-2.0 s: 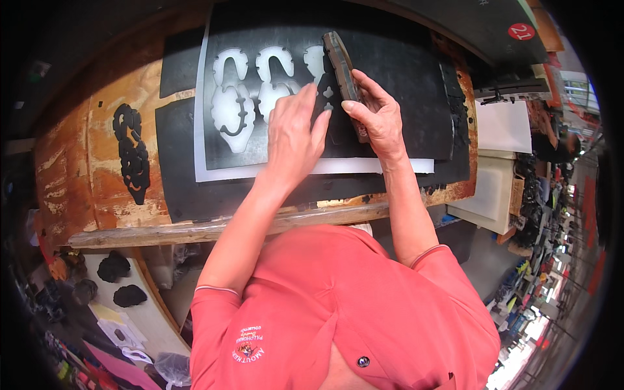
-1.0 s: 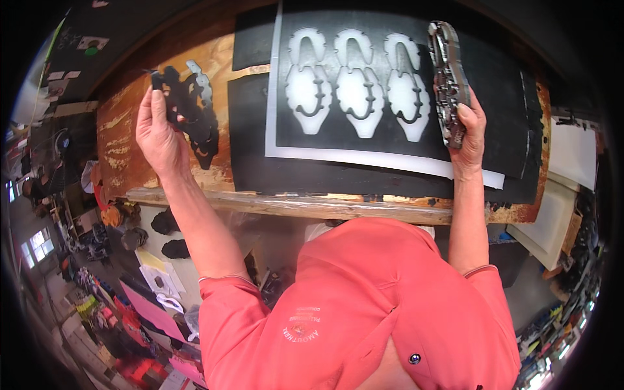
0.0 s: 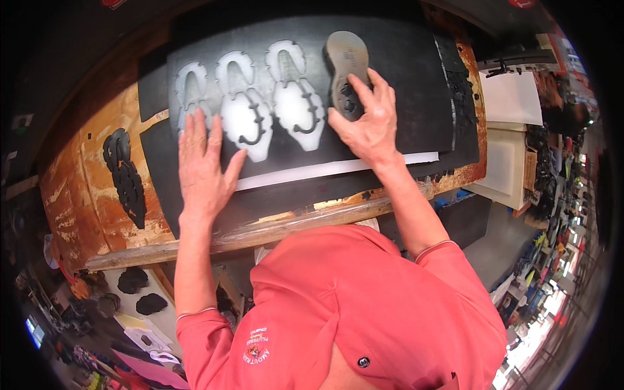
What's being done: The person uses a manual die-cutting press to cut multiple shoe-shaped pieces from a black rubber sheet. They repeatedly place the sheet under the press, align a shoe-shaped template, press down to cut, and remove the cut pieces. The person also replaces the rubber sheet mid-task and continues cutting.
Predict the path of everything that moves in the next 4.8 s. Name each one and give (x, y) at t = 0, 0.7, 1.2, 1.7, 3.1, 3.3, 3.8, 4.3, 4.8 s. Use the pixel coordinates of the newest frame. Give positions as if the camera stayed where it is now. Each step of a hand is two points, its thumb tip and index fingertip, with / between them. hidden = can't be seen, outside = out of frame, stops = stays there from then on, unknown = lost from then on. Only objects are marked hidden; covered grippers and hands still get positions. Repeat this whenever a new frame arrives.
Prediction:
shoe-shaped metal cutting die: (348, 76) (307, 79) (309, 90) (299, 105) (508, 155) (461, 135) (405, 111) (375, 98) (304, 89)
black rubber sheet with cutouts: (317, 93) (294, 99) (292, 97) (292, 97) (292, 97) (292, 97) (292, 97) (292, 97) (295, 102)
wooden sliding press table: (273, 132) (273, 132) (273, 132) (275, 130) (283, 119) (284, 122) (273, 123) (270, 132) (270, 132)
left hand: (239, 151)/(217, 116) (284, 159)/(265, 119) (284, 212)/(282, 206) (286, 204)/(279, 211) (259, 201)/(254, 212) (261, 202)/(256, 213) (262, 206)/(257, 217) (271, 183)/(268, 165) (283, 163)/(273, 132)
right hand: (335, 111)/(351, 79) (297, 116)/(310, 78) (315, 139)/(331, 99) (296, 131)/(315, 91) (515, 187)/(503, 147) (478, 151)/(466, 131) (387, 154)/(419, 118) (365, 138)/(378, 101) (296, 130)/(306, 92)

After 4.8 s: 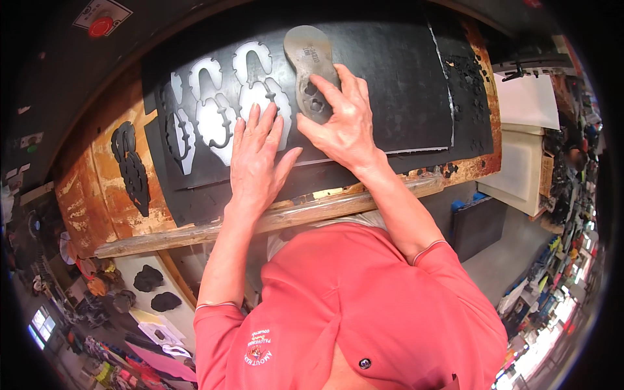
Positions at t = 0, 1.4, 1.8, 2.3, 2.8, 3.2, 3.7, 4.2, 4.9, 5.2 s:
shoe-shaped metal cutting die: (313, 73) hidden hidden hidden (308, 68) (336, 67) (345, 64) (349, 62) (373, 63) (364, 65)
black cut rubber piece: hidden hidden hidden hidden hidden hidden (339, 71) (249, 87) (133, 157) (131, 168)
wooden sliding press table: (281, 127) (289, 124) (294, 123) (287, 128) (279, 121) stops
left hand: (293, 152)/(282, 118) (280, 180)/(270, 191) (279, 178)/(269, 187) (284, 183)/(275, 193) (289, 125)/(288, 103) (299, 126)/(290, 105) (358, 107)/(352, 93) (205, 126)/(211, 119) (148, 168)/(136, 160) (209, 138)/(197, 123)
right hand: (305, 115)/(315, 76) (420, 118)/(420, 120) (383, 143)/(387, 146) (389, 148)/(391, 148) (299, 109)/(318, 63) (346, 90)/(347, 57) (359, 72)/(351, 56) (368, 70)/(357, 53) (372, 92)/(381, 58) (357, 104)/(369, 67)

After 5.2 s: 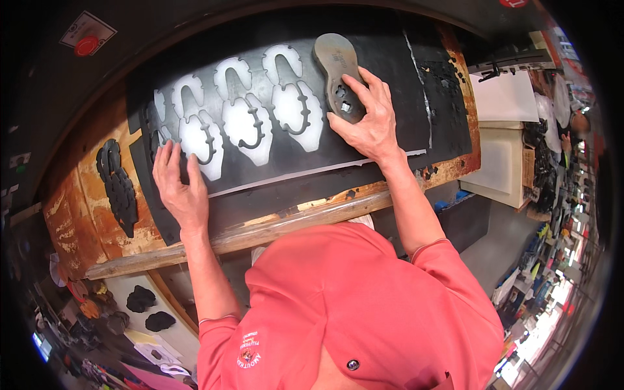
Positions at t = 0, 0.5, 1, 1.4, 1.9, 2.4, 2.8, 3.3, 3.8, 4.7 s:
shoe-shaped metal cutting die: (340, 78) (339, 84) (353, 115) (353, 115) (353, 115) (353, 115) (338, 80) (370, 79) (377, 79) (380, 77)
black cut rubber piece: hidden hidden hidden hidden hidden hidden hidden (356, 84) (303, 85) (122, 183)
wooden sliding press table: (263, 136) (266, 134) (263, 130) (266, 121) (265, 115) (257, 128) (265, 135) stops
left hand: (191, 157)/(178, 143) (271, 209)/(268, 211) (260, 198)/(256, 204) (251, 190)/(245, 196) (250, 190)/(243, 195) (262, 195)/(257, 202) (315, 133)/(312, 108) (379, 132)/(360, 105) (279, 116)/(282, 117) (234, 146)/(217, 117)
right hand: (334, 116)/(345, 79) (331, 121)/(347, 86) (406, 74)/(411, 73) (382, 143)/(383, 144) (369, 151)/(369, 148) (373, 133)/(380, 119) (328, 120)/(339, 80) (370, 98)/(364, 72) (378, 94)/(368, 70) (364, 108)/(376, 77)

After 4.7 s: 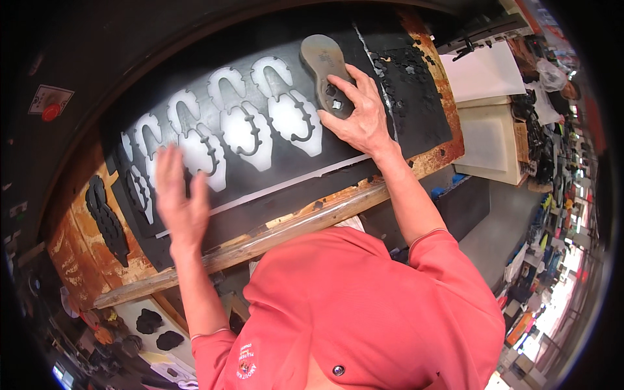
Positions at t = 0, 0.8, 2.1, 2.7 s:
wooden sliding press table: (239, 151) (239, 151) (242, 128) (242, 120)
left hand: (200, 173)/(179, 149) (217, 171)/(192, 137) (255, 204)/(248, 219) (258, 189)/(250, 204)
right hand: (324, 112)/(332, 76) (336, 104)/(353, 82) (369, 123)/(376, 129) (354, 140)/(359, 143)

